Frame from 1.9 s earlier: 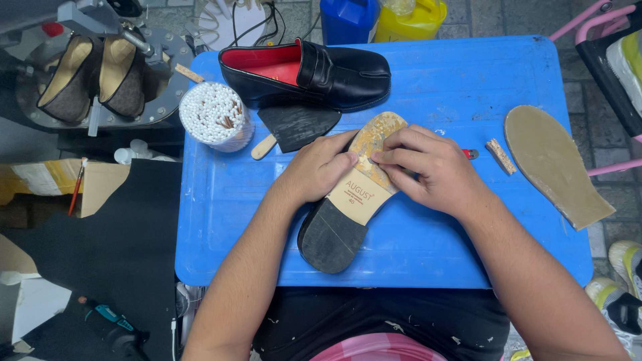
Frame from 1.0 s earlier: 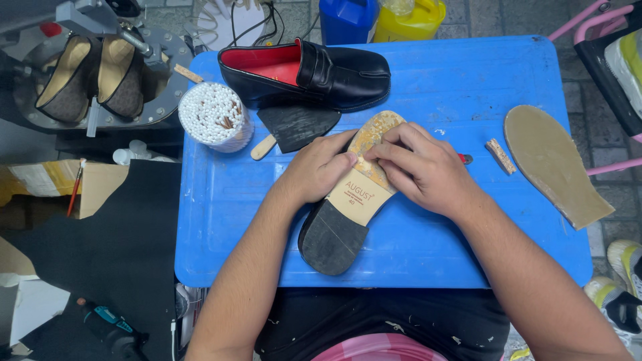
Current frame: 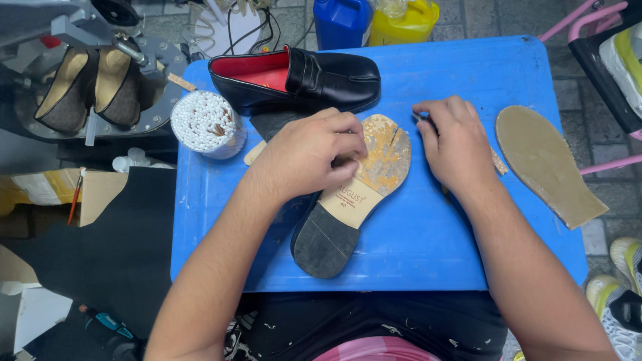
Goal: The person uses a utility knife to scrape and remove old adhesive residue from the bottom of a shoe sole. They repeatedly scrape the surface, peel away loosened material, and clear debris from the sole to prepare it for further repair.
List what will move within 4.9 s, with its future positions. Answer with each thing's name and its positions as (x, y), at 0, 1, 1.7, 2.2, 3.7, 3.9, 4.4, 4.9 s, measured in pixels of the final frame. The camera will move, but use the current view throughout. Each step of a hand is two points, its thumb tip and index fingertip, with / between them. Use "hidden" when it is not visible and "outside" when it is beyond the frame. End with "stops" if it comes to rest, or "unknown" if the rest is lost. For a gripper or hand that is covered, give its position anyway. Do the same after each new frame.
black loafer with worn tan sole: (350, 197) (346, 194) (347, 192) (346, 192) (389, 184) (410, 178) (384, 174) (374, 180)
red and silver utility knife: (441, 135) (466, 156) stops
left hand: (352, 167)/(356, 159) (355, 152)/(362, 139) (349, 162)/(354, 144) (354, 152)/(362, 139) (365, 159)/(357, 146) (367, 186)/(361, 177) (349, 168)/(346, 165) (342, 161)/(340, 159)
right hand: (421, 124)/(419, 107) (386, 159)/(386, 141) (386, 160)/(386, 142) (387, 161)/(386, 143) (394, 165)/(394, 117) (395, 156)/(363, 129) (377, 180)/(367, 165) (371, 184)/(364, 168)

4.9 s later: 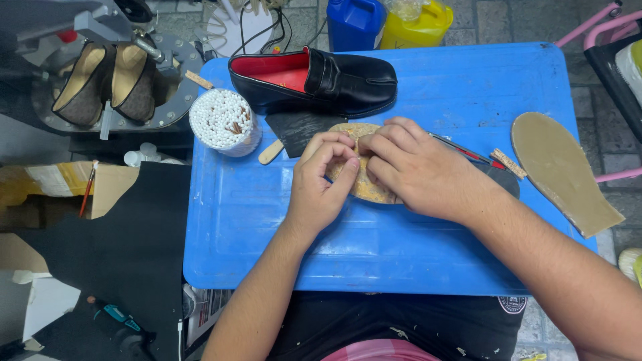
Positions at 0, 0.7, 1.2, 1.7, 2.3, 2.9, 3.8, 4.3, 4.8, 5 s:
black loafer with worn tan sole: (386, 180) (399, 179) (401, 179) (401, 177) (397, 182) (394, 190) (388, 182) (378, 164) (381, 162) (387, 162)
left hand: (355, 161)/(353, 158) (374, 185)/(364, 178) (370, 187)/(361, 179) (360, 177)/(355, 174) (368, 189)/(362, 192) (367, 194)/(357, 195) (362, 196)/(355, 195) (351, 177)/(349, 165) (353, 175)/(352, 161) (355, 174)/(354, 162)
right hand: (383, 184)/(377, 168) (385, 132)/(389, 128) (386, 140)/(386, 135) (381, 148)/(380, 142) (374, 151)/(380, 148) (371, 157)/(377, 153) (370, 202)/(365, 186) (375, 177)/(366, 162) (369, 149)/(370, 147) (366, 139)/(372, 139)

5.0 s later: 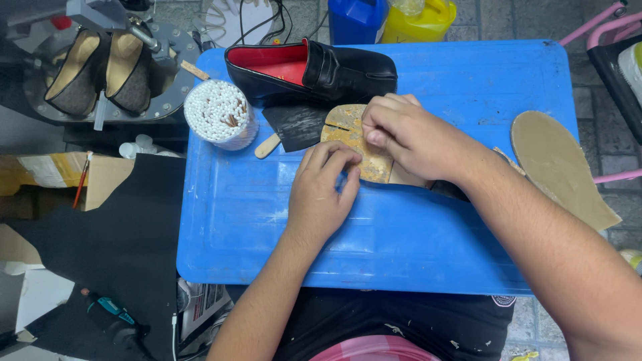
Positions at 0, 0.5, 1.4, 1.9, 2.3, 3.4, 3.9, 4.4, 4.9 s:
black loafer with worn tan sole: (389, 160) (389, 159) (418, 154) (412, 149) (400, 148) (394, 139) (401, 143) stops
left hand: (357, 172)/(356, 159) (367, 168)/(364, 165) (383, 178)/(384, 170) (394, 185)/(393, 173) (380, 185)/(375, 176) (362, 183)/(366, 173) (372, 192)/(372, 188) (375, 194)/(375, 180) (367, 189)/(375, 171)
right hand: (369, 136)/(375, 136) (375, 112)/(394, 104) (441, 139)/(457, 121) (430, 117)/(438, 122) (415, 117)/(413, 109) (400, 170)/(398, 163) (433, 119)/(443, 97) stops

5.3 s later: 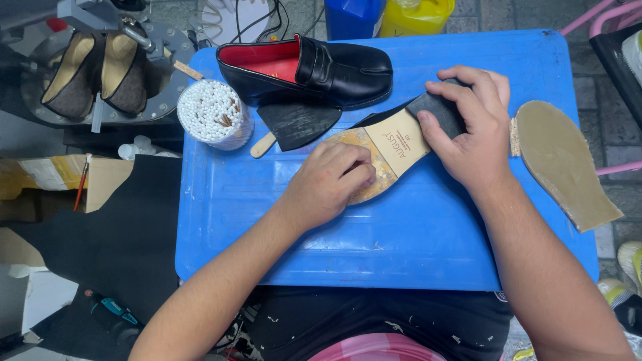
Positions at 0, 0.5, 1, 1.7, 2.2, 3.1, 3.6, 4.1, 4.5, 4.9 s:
black loafer with worn tan sole: (395, 141) (395, 142) (396, 141) (397, 143) (397, 145) (404, 142) (408, 131) (398, 126) stops
left hand: (367, 185)/(365, 179) (367, 185)/(365, 183) (368, 180)/(363, 181) (353, 172)/(352, 161) unknown
right hand: (423, 116)/(432, 94) (422, 117)/(433, 95) (424, 116)/(433, 94) (424, 116)/(435, 94) (426, 115)/(436, 94) (430, 120)/(457, 85) (416, 121)/(458, 55) (416, 137)/(442, 59) (411, 137)/(441, 64) (413, 139)/(441, 65)

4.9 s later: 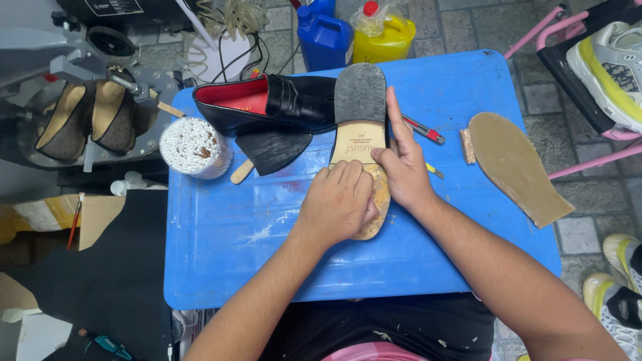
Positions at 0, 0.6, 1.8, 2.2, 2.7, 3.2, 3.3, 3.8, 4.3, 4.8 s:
black loafer with worn tan sole: (359, 146) (357, 150) (358, 153) (360, 152) (353, 153) (364, 168) (349, 169) (351, 154) stops
left hand: (370, 201)/(362, 189) (367, 204)/(366, 180) (361, 203)/(364, 197) (353, 189)/(351, 183) (334, 183)/(317, 156) (330, 162)/(340, 143) (331, 159)/(334, 141) (333, 186)/(334, 174) (341, 186)/(337, 177) (332, 187)/(331, 171)
right hand: (376, 156)/(391, 91) (377, 157)/(389, 93) (378, 159)/(389, 94) (382, 155)/(393, 90) (369, 151)/(395, 97) (373, 182)/(374, 156) (359, 178)/(356, 159) (355, 159)/(355, 145) stops

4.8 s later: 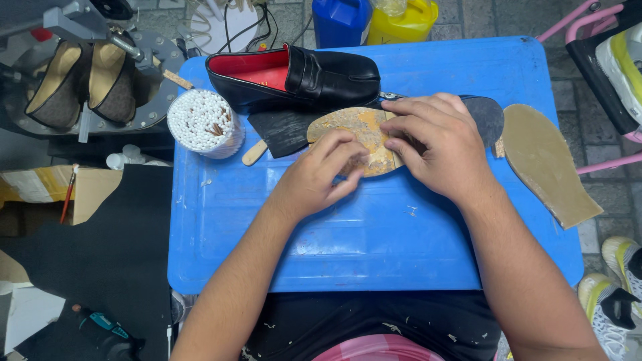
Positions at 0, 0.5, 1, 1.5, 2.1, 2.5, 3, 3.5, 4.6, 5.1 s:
left hand: (360, 174)/(361, 158) (373, 167)/(367, 159) (364, 167)/(360, 160) (372, 168)/(372, 153) (365, 172)/(370, 159) (370, 172)/(374, 153) (371, 175)/(369, 163) (365, 174)/(365, 156) (364, 173)/(362, 166) (374, 177)/(381, 164)

